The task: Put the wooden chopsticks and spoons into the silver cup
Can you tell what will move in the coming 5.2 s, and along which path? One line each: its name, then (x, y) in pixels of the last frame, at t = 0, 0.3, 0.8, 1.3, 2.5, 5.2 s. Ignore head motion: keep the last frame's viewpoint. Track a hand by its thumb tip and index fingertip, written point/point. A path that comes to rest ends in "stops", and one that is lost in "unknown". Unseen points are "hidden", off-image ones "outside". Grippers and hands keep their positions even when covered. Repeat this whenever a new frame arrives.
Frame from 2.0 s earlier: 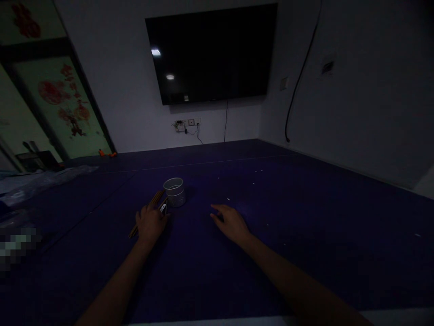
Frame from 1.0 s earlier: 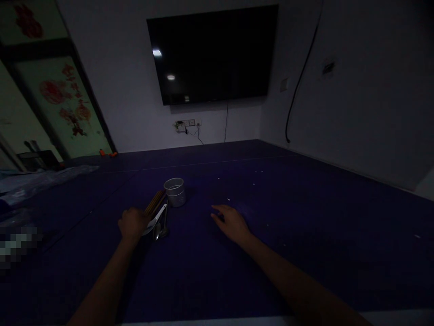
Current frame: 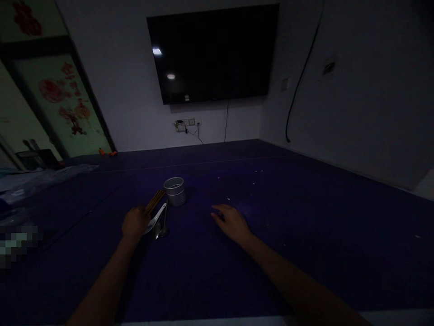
white ceramic spoon: (153, 221) (153, 221) (159, 213) (151, 212) hidden (151, 221)
left hand: (149, 213)/(147, 217) (146, 214)/(144, 217) (160, 215)/(156, 218) (150, 209)/(149, 211) unknown

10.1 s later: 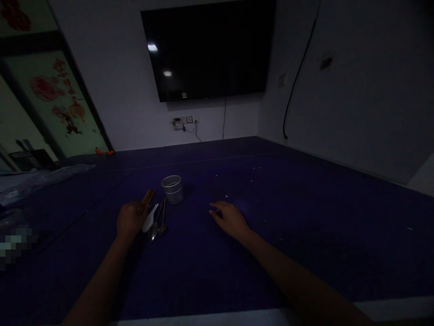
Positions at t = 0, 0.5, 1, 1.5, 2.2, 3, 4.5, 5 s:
white ceramic spoon: (149, 219) (149, 219) (149, 219) (149, 219) (149, 219) (149, 219) hidden (152, 208)
round metal spoon: (161, 228) (161, 228) (162, 227) (159, 227) (154, 229) (152, 231) hidden hidden
left hand: (149, 207)/(146, 210) (157, 215)/(159, 212) (166, 213)/(164, 212) (161, 216)/(164, 217) (154, 204)/(152, 211) (186, 205)/(182, 214) unknown
right hand: (210, 212)/(207, 206) (210, 212)/(207, 206) (210, 212)/(207, 206) (210, 212)/(207, 206) (227, 196)/(232, 204) (234, 193)/(240, 203) (231, 197)/(233, 202) (230, 197)/(233, 202)

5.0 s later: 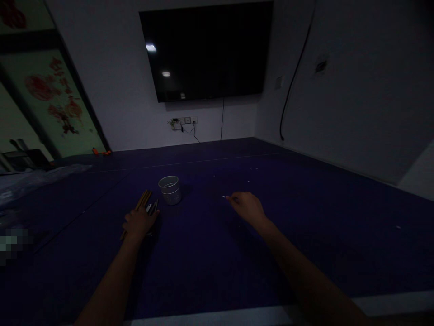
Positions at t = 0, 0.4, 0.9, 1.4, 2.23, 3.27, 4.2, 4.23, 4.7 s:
left hand: (158, 210)/(143, 210) (156, 210)/(144, 209) (151, 211)/(143, 211) (148, 212)/(143, 210) (142, 213)/(140, 212) (141, 211)/(137, 209) (143, 217)/(138, 214) stops

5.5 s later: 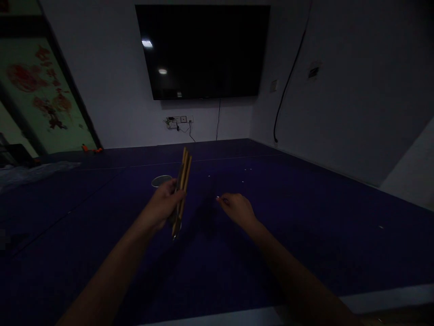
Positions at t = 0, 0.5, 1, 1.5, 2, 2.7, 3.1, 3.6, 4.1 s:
bunch of wooden chopsticks: (182, 191) (196, 209) (197, 211) (197, 212) stops
round metal spoon: hidden (188, 238) (192, 241) (194, 242) (194, 244) (199, 243) stops
left hand: (185, 191)/(185, 184) (204, 206)/(202, 209) (200, 210)/(202, 211) (198, 208)/(200, 208) (195, 208)/(198, 209) (192, 206)/(194, 211) (190, 207)/(192, 214) (186, 207)/(188, 214) (186, 204)/(188, 211)
right hand: (217, 199)/(220, 204) (204, 225)/(194, 205) (200, 227)/(189, 211) (202, 227)/(189, 215) (202, 230)/(189, 214) (207, 224)/(192, 216) (204, 225)/(192, 225) (205, 225)/(193, 226) (201, 229)/(194, 225)

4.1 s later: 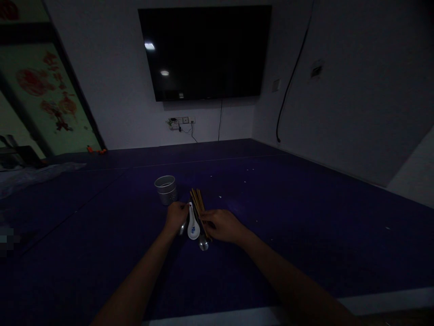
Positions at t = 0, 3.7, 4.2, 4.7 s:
silver cup: (166, 189) (165, 188) (189, 187) (220, 192)
left hand: (188, 204)/(191, 211) (177, 195)/(144, 185) (193, 197)/(167, 175) (208, 209)/(198, 185)
right hand: (203, 229)/(197, 224) (201, 221)/(199, 220) (205, 210)/(207, 188) (209, 202)/(222, 184)

